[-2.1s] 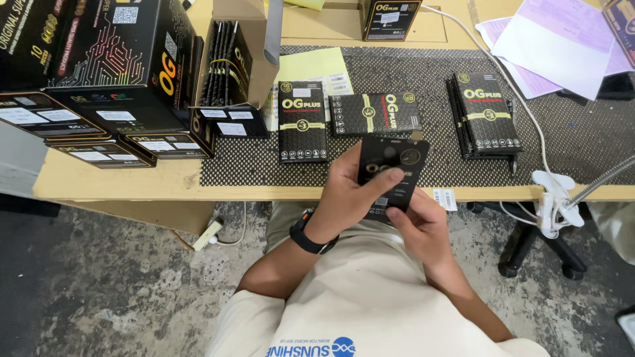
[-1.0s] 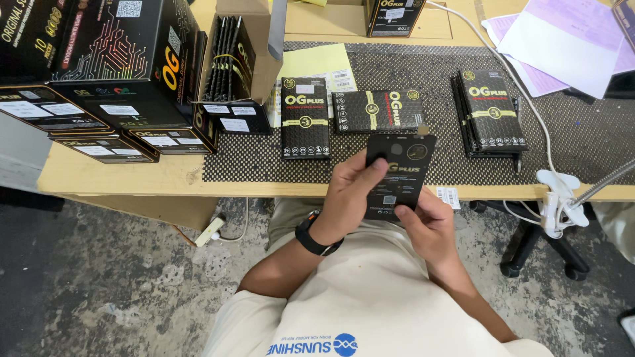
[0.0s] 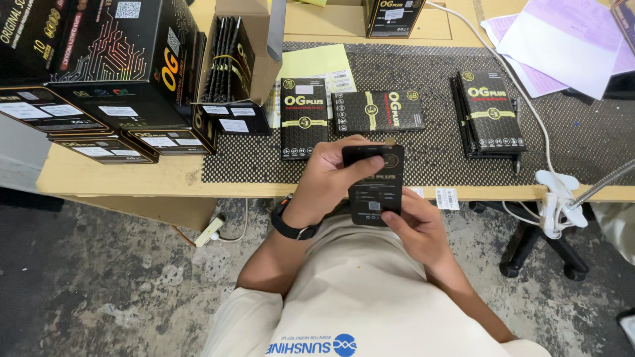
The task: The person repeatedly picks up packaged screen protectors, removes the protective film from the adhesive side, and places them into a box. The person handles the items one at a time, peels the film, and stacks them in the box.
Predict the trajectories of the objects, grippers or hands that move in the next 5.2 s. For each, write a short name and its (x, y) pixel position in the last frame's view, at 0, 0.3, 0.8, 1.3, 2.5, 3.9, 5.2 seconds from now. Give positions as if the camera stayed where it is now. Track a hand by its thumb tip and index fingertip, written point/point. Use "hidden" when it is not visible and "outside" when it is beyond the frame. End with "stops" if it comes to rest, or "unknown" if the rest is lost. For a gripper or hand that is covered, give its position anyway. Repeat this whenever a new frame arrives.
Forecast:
phone display with yellow back: (375, 185) (371, 185) (374, 182) (370, 184) (382, 170) (373, 144) (358, 155)
left hand: (387, 166)/(391, 156) (371, 155)/(380, 159) (378, 158)/(383, 128) (347, 144)/(374, 144) (341, 153)/(344, 129) (371, 202)/(363, 145) (353, 164)/(371, 141)
right hand: (386, 218)/(382, 203) (385, 219)/(379, 203) (387, 218)/(383, 200) (384, 220)/(379, 203) (392, 207)/(391, 189) (381, 214)/(373, 195) (478, 223)/(461, 214)

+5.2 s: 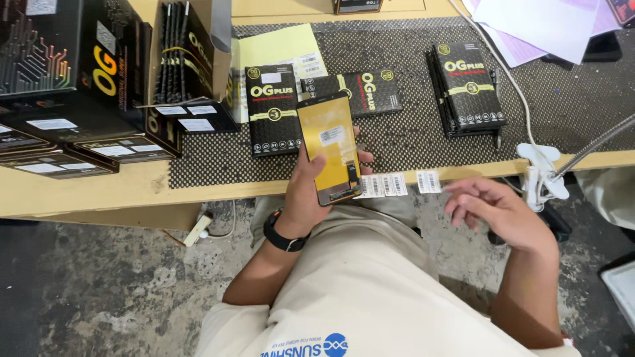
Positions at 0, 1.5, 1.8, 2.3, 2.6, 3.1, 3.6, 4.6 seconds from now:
phone display with yellow back: (329, 149) (341, 151) (333, 148) (333, 155) (320, 149) (315, 151) (317, 151) (453, 160)
small white barcode sticker: (423, 181) (337, 187) (337, 186) (328, 189) (323, 182) (325, 179) hidden hidden
left hand: (324, 160)/(343, 131) (336, 167)/(346, 138) (328, 166)/(336, 136) (321, 169)/(336, 130) (322, 173)/(323, 129) (324, 182)/(316, 135) (333, 184)/(318, 139) (446, 204)/(455, 146)
right hand: (461, 205)/(444, 197) (332, 196)/(352, 201) (333, 192)/(361, 194) (336, 189)/(383, 177) (359, 201)/(373, 184) (363, 202)/(361, 178) (363, 205)/(363, 190) (429, 208)/(410, 171)

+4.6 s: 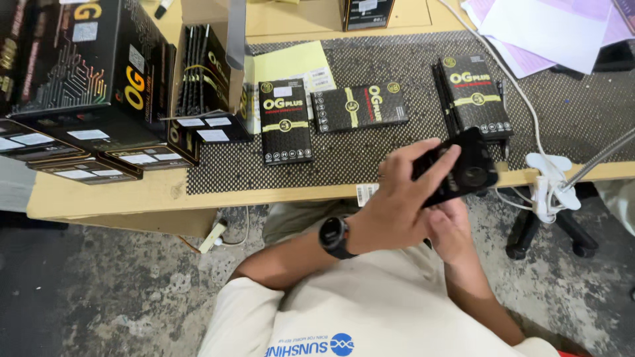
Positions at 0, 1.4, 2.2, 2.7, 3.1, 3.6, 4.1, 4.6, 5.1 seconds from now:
phone display with yellow back: (454, 169) (504, 146) hidden hidden hidden hidden hidden hidden hidden
black OG Plus sleeve: (359, 107) (414, 164) (476, 91) (469, 91) stops
black OG Plus sleeve with white label: (285, 121) (285, 121) (284, 123) (325, 128) (346, 145) (352, 160) (352, 174) (343, 152) (286, 141)
phone display with yellow back: hidden hidden hidden hidden hidden hidden hidden (467, 147) (398, 173)
left hand: (447, 211)/(454, 155) (436, 203)/(447, 121) (359, 155)/(323, 111) (333, 161)/(322, 132) (339, 182)/(336, 132) (343, 192)/(340, 145) (345, 201)/(347, 163) (338, 187)/(331, 142) (374, 217)/(386, 175)
right hand: (433, 216)/(415, 180) (468, 172)/(472, 143) (511, 105)/(528, 62) (446, 117)/(480, 79) (423, 149)/(425, 136) (411, 159)/(414, 152) (396, 180)/(386, 180) (511, 155)/(514, 160) (416, 146)/(411, 145)

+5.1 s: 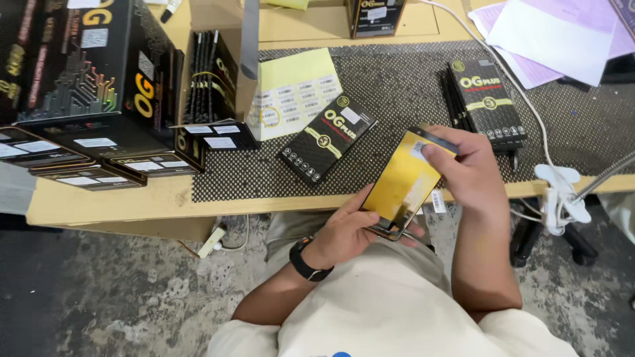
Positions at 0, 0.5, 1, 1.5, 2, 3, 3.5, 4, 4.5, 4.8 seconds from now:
phone display with yellow back: (409, 182) (350, 140) (344, 149) (332, 147) (356, 157) (356, 154) (357, 155) (411, 164) (444, 165) (417, 171)
clear film printed OG Plus: hidden hidden hidden hidden hidden hidden hidden (411, 164) (444, 165) (417, 171)
left hand: (383, 227)/(396, 185) (358, 221)/(352, 168) (355, 221)/(341, 158) (343, 221)/(327, 156) (371, 245)/(356, 173) (364, 204)/(348, 165) (368, 210)/(350, 165) (396, 222)/(393, 176) (383, 225)/(371, 204) (376, 217)/(376, 207)
right hand: (427, 156)/(422, 154) (395, 222)/(380, 212) (368, 215)/(369, 229) (375, 241)/(376, 213) (391, 221)/(392, 217) (354, 218)/(393, 164) (385, 214)/(405, 169) (404, 204)/(416, 161) (441, 201)/(465, 166) (435, 192)/(442, 170)

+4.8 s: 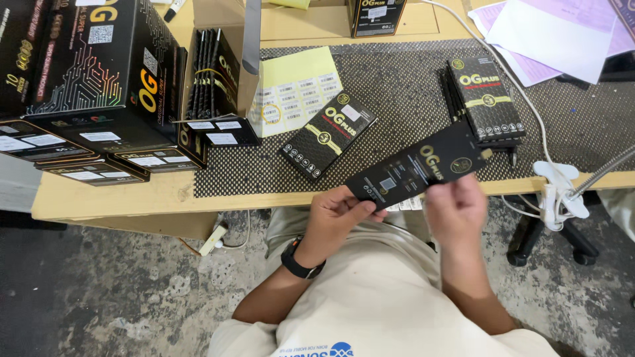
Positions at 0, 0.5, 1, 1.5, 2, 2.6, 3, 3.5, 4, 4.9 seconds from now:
phone display with yellow back: (417, 167) (418, 170) (399, 143) (399, 173) (389, 182) (388, 185) (392, 190) (390, 189) (389, 195) (400, 204)
clear film printed OG Plus: (417, 167) (418, 170) (380, 183) (419, 232) (400, 234) (395, 231) (400, 226) (397, 231) (398, 240) (401, 204)
left hand: (376, 212)/(375, 202) (387, 222)/(389, 217) (365, 208)/(362, 203) (363, 226)/(360, 214) (347, 229)/(346, 209) (340, 224)/(343, 198) (342, 223)/(348, 210) (340, 222)/(347, 207) (337, 228)/(343, 212) (350, 228)/(367, 193)
right hand: (434, 187)/(442, 166) (485, 153)/(484, 154) (385, 231)/(384, 229) (490, 233)/(486, 231) (463, 235)/(460, 230) (458, 236)/(456, 231) (463, 234)/(462, 227) (462, 236)/(461, 231) (460, 246)/(461, 240) (469, 223)/(469, 214)

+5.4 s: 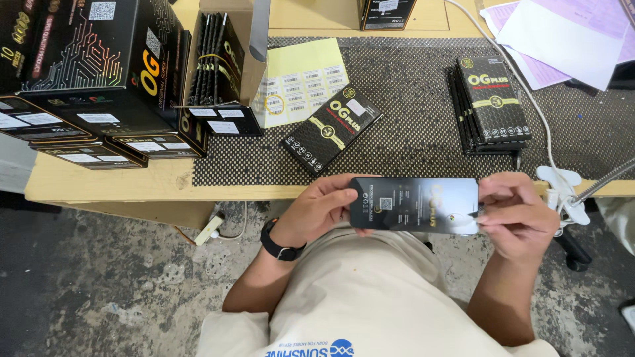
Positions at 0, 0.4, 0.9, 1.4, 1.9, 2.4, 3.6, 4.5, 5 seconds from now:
phone display with yellow back: (414, 204) (413, 195) (414, 196) (414, 193) (391, 124) (420, 151) (421, 164) (421, 163) (424, 158)
clear film printed OG Plus: (415, 204) (413, 191) (417, 182) (417, 197) (391, 124) (420, 151) (421, 164) (421, 163) (424, 158)
left hand: (357, 199)/(380, 187) (362, 183)/(381, 175) (366, 189)/(382, 175) (363, 192)/(379, 180) (378, 185)/(368, 163) (392, 210)/(386, 188) (395, 226)/(383, 200) (398, 223)/(387, 200) (398, 218)/(388, 193)
right hand: (482, 228)/(484, 224) (480, 199)/(480, 195) (489, 175)/(492, 176) (491, 214)/(493, 216) (398, 233)/(391, 179) (474, 155)/(484, 99) (410, 209)/(402, 203) (421, 199)/(415, 189) (419, 196)/(416, 165)

